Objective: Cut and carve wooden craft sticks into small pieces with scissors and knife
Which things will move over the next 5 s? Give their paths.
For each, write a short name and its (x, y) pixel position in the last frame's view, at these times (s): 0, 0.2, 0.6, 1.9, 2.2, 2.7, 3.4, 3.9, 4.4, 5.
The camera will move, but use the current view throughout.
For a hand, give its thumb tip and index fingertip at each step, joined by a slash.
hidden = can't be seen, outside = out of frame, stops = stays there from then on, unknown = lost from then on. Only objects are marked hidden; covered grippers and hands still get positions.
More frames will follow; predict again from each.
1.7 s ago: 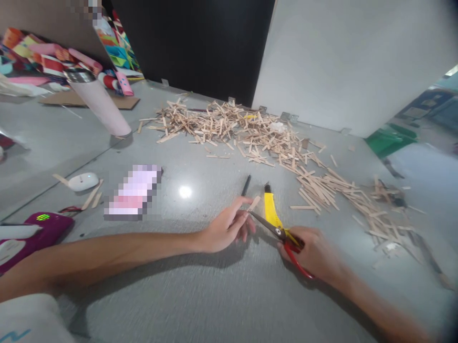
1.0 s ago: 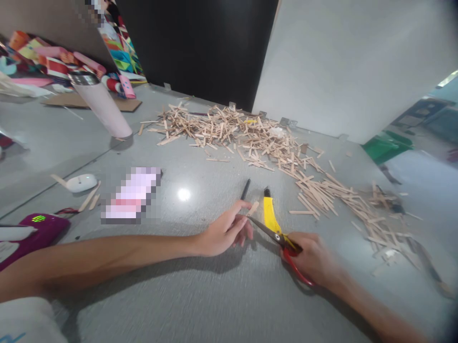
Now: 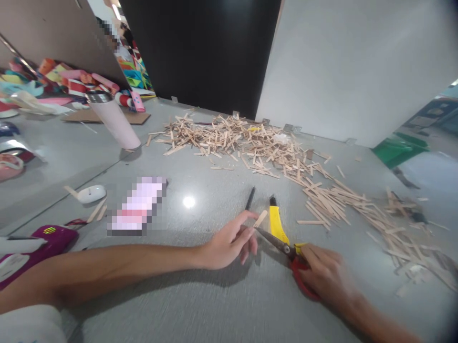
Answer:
red and yellow scissors: (292, 253) (291, 252) (291, 253) (294, 280) (291, 279) (289, 283) (289, 289) (293, 288) (293, 287) (294, 278)
wooden craft stick: (257, 223) (257, 222) (258, 222) (256, 219) (255, 219) (255, 222) (256, 225) (254, 223) (248, 237) (250, 229)
left hand: (256, 227)/(261, 225) (255, 226)/(260, 226) (254, 226)/(258, 227) (253, 227)/(255, 225) (257, 232)/(257, 227) (257, 238)/(259, 223) (256, 244)/(261, 225) (257, 241)/(259, 227) (253, 228)/(261, 239) (254, 228)/(264, 220)
right hand: (305, 255)/(303, 264) (309, 256)/(304, 265) (305, 255)/(302, 265) (282, 276)/(299, 310) (284, 276)/(299, 321) (282, 278)/(296, 331) (278, 281)/(294, 334) (279, 286)/(312, 342) (274, 294)/(312, 317) (277, 277)/(313, 313)

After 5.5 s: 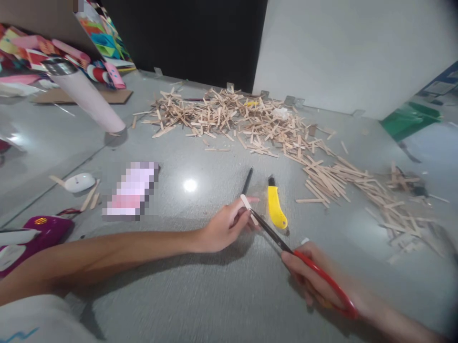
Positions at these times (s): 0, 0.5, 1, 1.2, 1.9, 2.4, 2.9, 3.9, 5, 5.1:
red and yellow scissors: (292, 253) (288, 258) (289, 259) (289, 259) (289, 261) (293, 257) (291, 259) (289, 263) (310, 259) (305, 259)
wooden craft stick: (249, 209) (249, 210) (248, 209) (249, 210) (247, 213) (247, 212) (248, 215) (248, 218) (252, 218) (250, 213)
left hand: (254, 212)/(260, 204) (254, 214)/(257, 210) (253, 215)/(259, 210) (253, 217)/(260, 212) (249, 206)/(257, 216) (249, 203)/(258, 214) (251, 207)/(257, 220) (253, 208)/(255, 222) (252, 221)/(263, 222) (252, 214)/(262, 218)
right hand: (275, 247)/(300, 284) (273, 252)/(293, 283) (276, 256)/(291, 281) (275, 256)/(291, 281) (269, 259)/(301, 290) (275, 256)/(305, 286) (273, 256)/(301, 291) (270, 261)/(303, 291) (293, 264)/(337, 300) (287, 265)/(328, 294)

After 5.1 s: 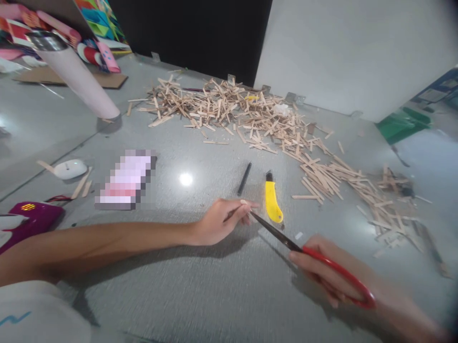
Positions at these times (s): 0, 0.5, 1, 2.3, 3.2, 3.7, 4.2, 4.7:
red and yellow scissors: (299, 251) (292, 246) (286, 247) (288, 249) (286, 249) (283, 251) stops
left hand: (250, 207)/(259, 212) (251, 202)/(247, 213) (249, 201)/(244, 212) (252, 204)/(245, 218) stops
right hand: (282, 256)/(318, 284) (273, 251)/(306, 275) (272, 245)/(295, 277) (275, 250)/(305, 289) (273, 245)/(298, 284) (266, 252)/(292, 282) (270, 249)/(292, 281) (265, 253)/(293, 281)

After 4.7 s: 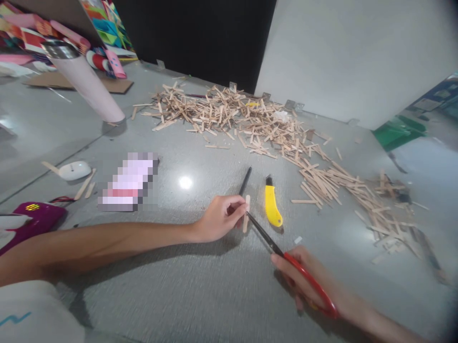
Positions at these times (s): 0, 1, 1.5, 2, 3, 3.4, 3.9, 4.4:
red and yellow scissors: (282, 255) (285, 238) (285, 238) (284, 237) (283, 248) (287, 251) (290, 253) (289, 249)
wooden craft stick: (246, 213) (252, 207) (255, 209) (255, 208) (249, 208) stops
smartphone: (130, 181) (130, 181) (136, 182) (147, 170) stops
left hand: (252, 205)/(244, 220) (169, 158)/(149, 149) (151, 160)/(122, 145) (166, 156)/(141, 134) (256, 199)/(254, 211) (254, 204)/(254, 216) (253, 206)/(254, 218) (256, 207)/(249, 221)
right hand: (264, 256)/(292, 286) (276, 242)/(301, 273) (276, 240)/(297, 271) (275, 240)/(298, 271) (272, 252)/(297, 286) (276, 252)/(303, 290) (278, 254)/(308, 294) (281, 252)/(304, 289)

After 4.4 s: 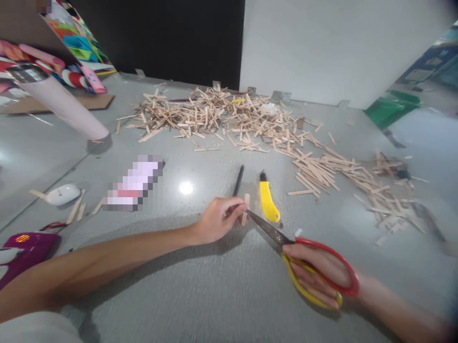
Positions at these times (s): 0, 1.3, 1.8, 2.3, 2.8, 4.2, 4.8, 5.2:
red and yellow scissors: (288, 244) (295, 218) (290, 219) (288, 220) (291, 211) (283, 231) (314, 201) (308, 186)
wooden craft stick: (245, 210) (240, 191) (239, 188) hidden hidden hidden hidden hidden
wooden craft stick: hidden hidden hidden hidden hidden hidden (301, 204) (257, 221)
yellow utility knife: (267, 199) (267, 199) (267, 199) (267, 199) (267, 199) (267, 199) (290, 170) (284, 162)
left hand: (250, 206)/(246, 221) (243, 192)/(247, 193) (248, 197)/(246, 195) unknown
right hand: (281, 248)/(308, 283) (291, 217)/(298, 249) (285, 221)/(292, 251) (284, 223)/(294, 250) (288, 213)/(294, 238) (274, 239)/(295, 264) (311, 206)/(322, 217) (311, 201)/(304, 202)

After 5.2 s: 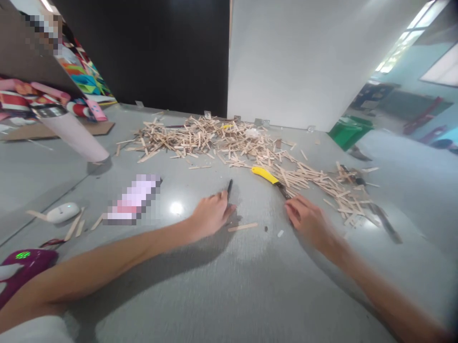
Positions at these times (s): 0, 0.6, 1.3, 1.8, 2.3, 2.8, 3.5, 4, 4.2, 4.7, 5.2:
black pen: (229, 191) (257, 208) (299, 221) (269, 217) stops
left hand: (232, 207)/(227, 205) (243, 219)/(242, 224) (235, 233)/(235, 238) (238, 247)/(247, 238) (240, 249)/(245, 245) (240, 248)/(244, 241) stops
right hand: (288, 206)/(284, 208) (272, 221)/(270, 213) (265, 214)/(269, 227) (238, 223)/(251, 227) (242, 217)/(255, 224) (243, 220)/(256, 230) stops

